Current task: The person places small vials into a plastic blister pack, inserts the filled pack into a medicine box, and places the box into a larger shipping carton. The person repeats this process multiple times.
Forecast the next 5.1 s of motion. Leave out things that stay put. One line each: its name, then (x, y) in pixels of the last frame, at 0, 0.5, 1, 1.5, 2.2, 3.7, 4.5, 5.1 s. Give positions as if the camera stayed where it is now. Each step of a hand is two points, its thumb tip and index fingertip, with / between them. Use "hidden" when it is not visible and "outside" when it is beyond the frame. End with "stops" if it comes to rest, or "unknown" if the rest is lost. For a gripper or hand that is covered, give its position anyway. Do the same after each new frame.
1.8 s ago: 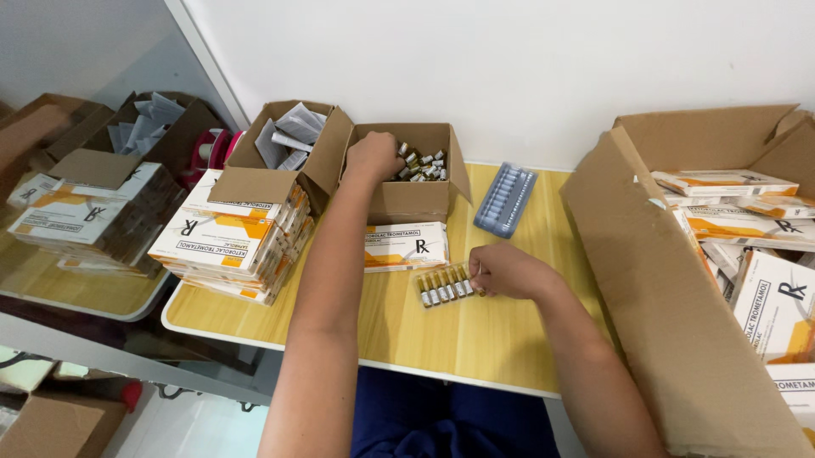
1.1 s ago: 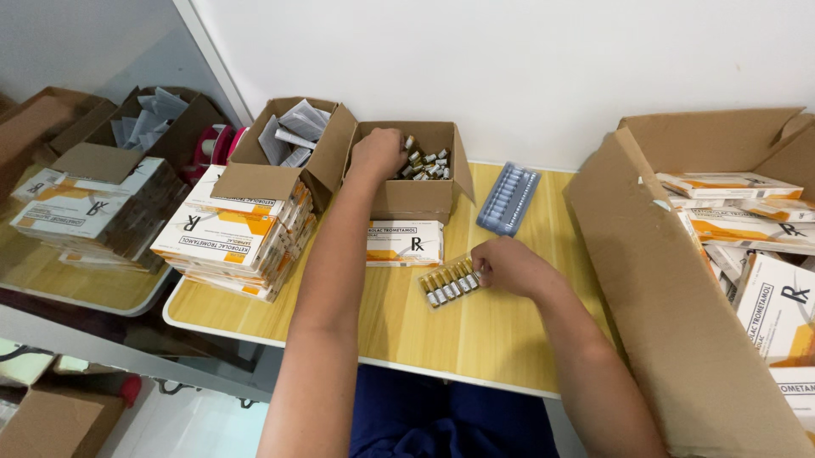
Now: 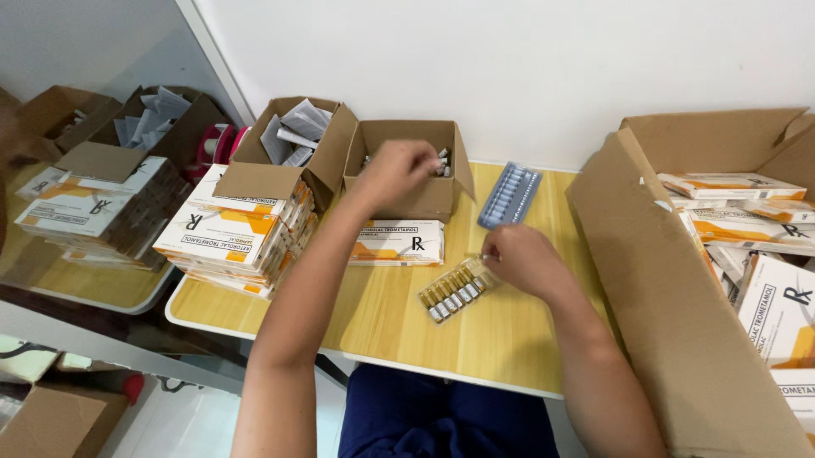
clear plastic vial tray: (457, 289) (453, 287) (457, 290) (461, 290) (464, 287) (459, 278) (461, 275) (468, 274)
small amber vial with white label: (485, 257) (476, 265) (480, 275) stops
small amber vial with white label: hidden hidden hidden (482, 186) (491, 271) stops
small amber vial with white label: hidden hidden hidden hidden hidden hidden (478, 202) (497, 261)
left hand: (434, 165)/(430, 164) (378, 160)/(379, 158) (380, 148)/(383, 142) (470, 178)/(471, 166) (476, 303)/(478, 242) (386, 164)/(386, 163) (458, 201)/(467, 182) (476, 299)/(484, 235)
right hand: (488, 262)/(489, 256) (482, 275)/(479, 265) (481, 265)/(481, 265) (499, 198)/(498, 191) (492, 263)/(482, 251) (474, 250)/(477, 236) (474, 214)/(478, 194) (502, 263)/(505, 255)

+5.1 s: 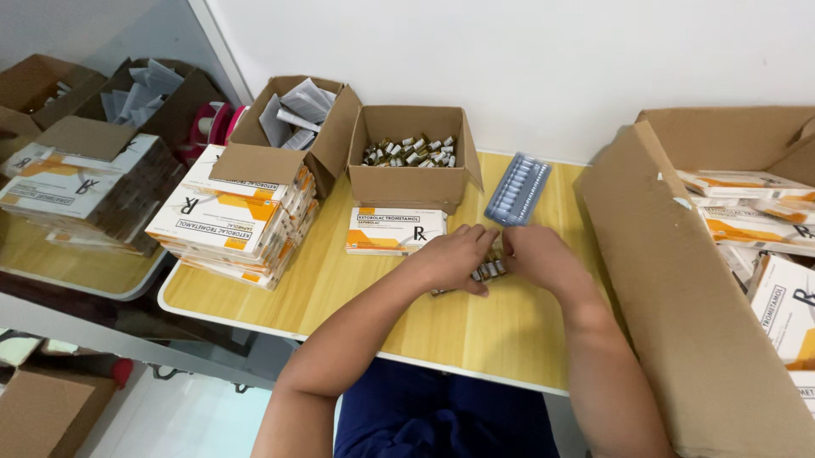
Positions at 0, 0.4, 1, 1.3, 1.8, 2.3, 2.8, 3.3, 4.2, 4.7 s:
clear plastic vial tray: (476, 271) (476, 272) (465, 270) (466, 270) (470, 272) (469, 277) (474, 271) (459, 282) (458, 297) (480, 292)
folded paper leaflet: hidden hidden hidden hidden hidden (294, 93) (407, 288) (447, 283) (448, 306) (452, 313)
left hand: (482, 297)/(492, 232) (480, 295)/(490, 240) (405, 136)/(406, 126) (299, 102)/(269, 90) (295, 116)/(291, 116) (297, 92)/(283, 94) (404, 308)/(414, 293) (405, 313)/(426, 292) (431, 333)/(422, 290) (415, 270)/(414, 226)
right hand: (509, 261)/(513, 252) (509, 259)/(508, 251) (505, 256)/(503, 253) (498, 258)/(496, 241) (496, 256)/(498, 237) (475, 279)/(478, 236) (503, 289)/(494, 250) (478, 309)/(468, 264) (468, 331)/(445, 276) (465, 268)/(469, 245)

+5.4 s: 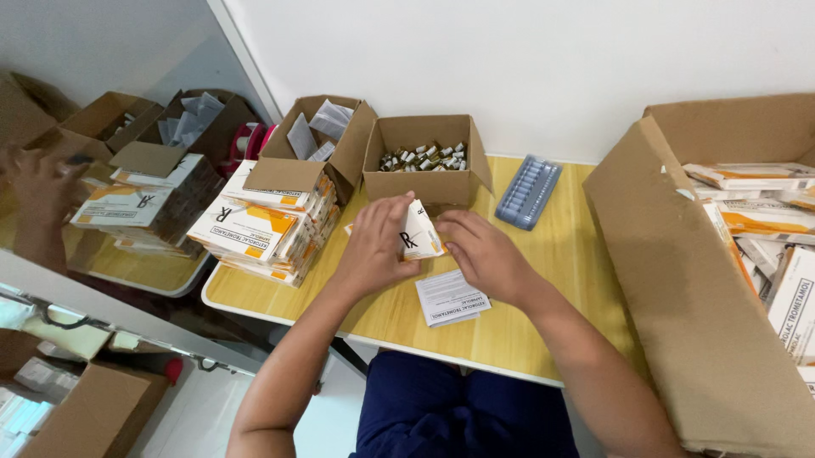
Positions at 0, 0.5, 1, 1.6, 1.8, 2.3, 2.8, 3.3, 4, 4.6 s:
clear plastic vial tray: hidden hidden hidden hidden hidden hidden hidden (486, 292) (464, 267) (470, 260)
white and orange medicine box: (407, 233) (409, 237) (411, 232) (415, 232) (412, 230) (437, 250) (438, 254) (420, 249) (381, 262) (391, 243)
folded paper leaflet: (452, 296) (452, 296) (452, 296) (452, 296) (452, 296) (452, 296) (452, 296) (452, 296) (454, 267) (462, 259)
left hand: (415, 258)/(410, 194) (428, 254)/(399, 213) (432, 253)/(396, 203) (438, 273)/(405, 180) (440, 263)/(399, 185) (442, 273)/(420, 220) (447, 279)/(426, 229) (432, 273)/(412, 211) (404, 276)/(402, 211) (426, 270)/(430, 252)
right hand: (449, 249)/(440, 229) (437, 248)/(426, 236) (440, 257)/(441, 255) (440, 260)/(440, 255) (440, 256)/(437, 254) (460, 244)/(438, 232) (451, 241)/(436, 218) (455, 269)/(440, 241) (462, 290)/(447, 251) (465, 283)/(455, 244)

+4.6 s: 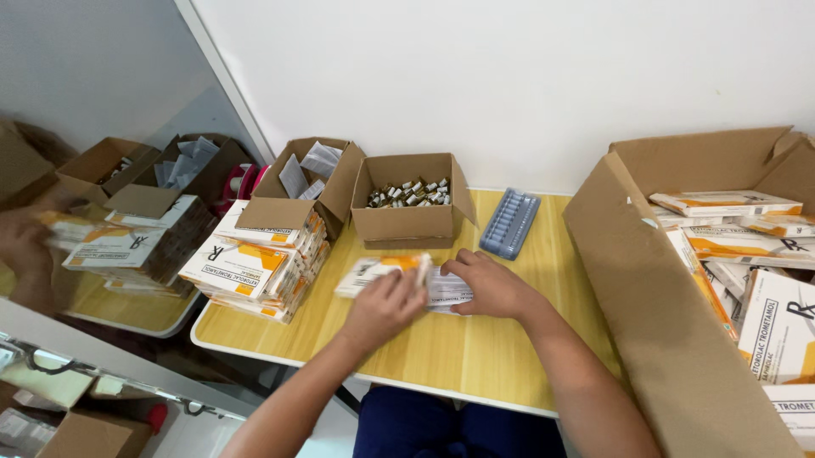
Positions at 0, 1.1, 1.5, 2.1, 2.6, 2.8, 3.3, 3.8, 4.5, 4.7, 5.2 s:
clear plastic vial tray: (458, 290) (471, 275) (459, 285) (454, 288) hidden hidden hidden hidden hidden hidden hidden
white and orange medicine box: (382, 276) (381, 292) (382, 292) (393, 303) (434, 244) (449, 236) (454, 240) (455, 244) (461, 243) (460, 243) (471, 251)
folded paper leaflet: (450, 289) (460, 273) (447, 283) (441, 297) hidden hidden hidden hidden hidden hidden hidden
left hand: (417, 301)/(420, 283) (415, 317)/(433, 307) (418, 319)/(439, 313) (423, 329)/(430, 271) (475, 263)/(443, 205) (483, 256)/(440, 199) (477, 253)/(435, 213) (482, 253)/(431, 211) (487, 258)/(438, 216) (486, 259)/(438, 216) (496, 269)/(452, 224)
right hand: (455, 313)/(444, 275) (465, 297)/(461, 261) (456, 310)/(446, 274) (461, 290)/(468, 273) (470, 245)/(466, 231) (477, 236)/(477, 218) (475, 241)/(471, 229) (468, 245)/(471, 240) (472, 236)/(478, 236) (470, 238)/(476, 237) (471, 238)/(482, 241)

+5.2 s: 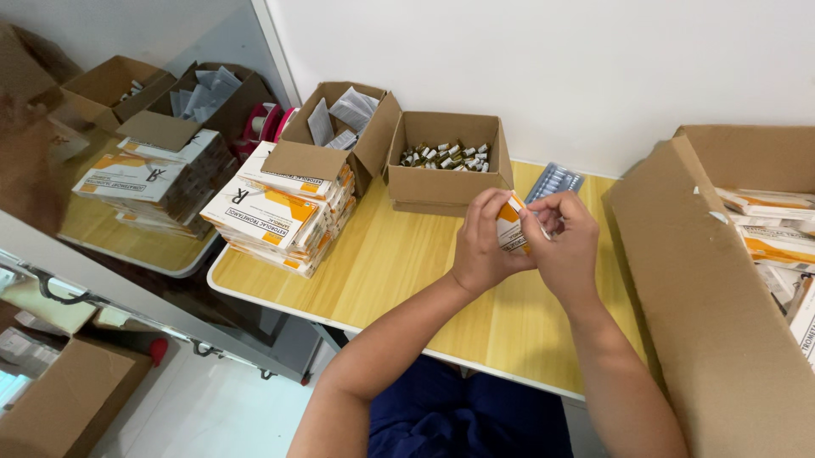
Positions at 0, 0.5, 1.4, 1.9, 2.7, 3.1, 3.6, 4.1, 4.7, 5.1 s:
white and orange medicine box: (513, 225) (503, 217) (358, 251) (360, 238) stops
white and orange medicine box: hidden hidden hidden hidden outside outside outside (496, 258) (529, 263) (526, 221)
bluish stack of plastic trays: (554, 188) (554, 188) (554, 188) (554, 188) (554, 188) (554, 188) (554, 188) (550, 213) (573, 195) (581, 208)
left hand: (543, 248)/(507, 193) (531, 231)/(495, 181) (401, 248)/(388, 219) (421, 244)/(411, 216) outside (734, 326)/(764, 268) (643, 242)/(618, 169) (496, 267)/(487, 195) (529, 291)/(525, 233) (597, 241)/(581, 171)
right hand: (524, 211)/(535, 216) (533, 217)/(509, 204) (498, 223)/(503, 188) (510, 223)/(518, 191) outside outside outside (548, 202)/(548, 202) (577, 212)/(588, 211) (590, 204)/(594, 205)

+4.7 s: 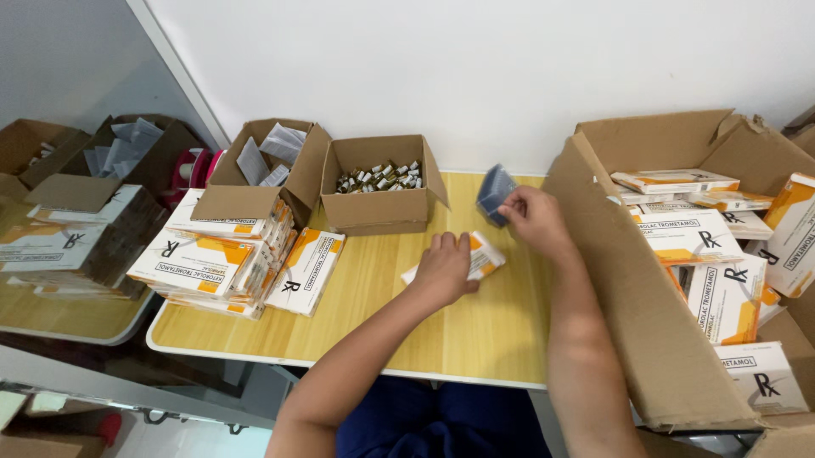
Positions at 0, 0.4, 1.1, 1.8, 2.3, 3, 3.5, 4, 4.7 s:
white and orange medicine box: (455, 263) (431, 226) stops
bluish stack of plastic trays: (497, 195) (501, 206) (502, 206) (468, 186) stops
clear plastic vial tray: hidden hidden (513, 156) (406, 256) (418, 273) (413, 271) stops
small amber vial with white label: hidden hidden hidden hidden hidden hidden hidden (376, 158) (387, 290)
small amber vial with white label: hidden hidden hidden hidden hidden hidden hidden (354, 161) (395, 228)
left hand: (473, 290)/(460, 237) (519, 233)/(492, 173) (500, 228)/(469, 192) (392, 268)/(378, 237) (408, 311)/(402, 275) (363, 192)/(365, 186) (369, 181)/(371, 181) (354, 164)/(349, 163) (384, 230)/(385, 246)
right hand: (500, 209)/(510, 207) (508, 201)/(512, 202) (573, 162)/(567, 171) (457, 244)/(451, 236) (444, 255)/(432, 235) (407, 193)/(405, 186) (389, 177)/(388, 179) (388, 156)/(385, 151) (391, 292)/(393, 287)

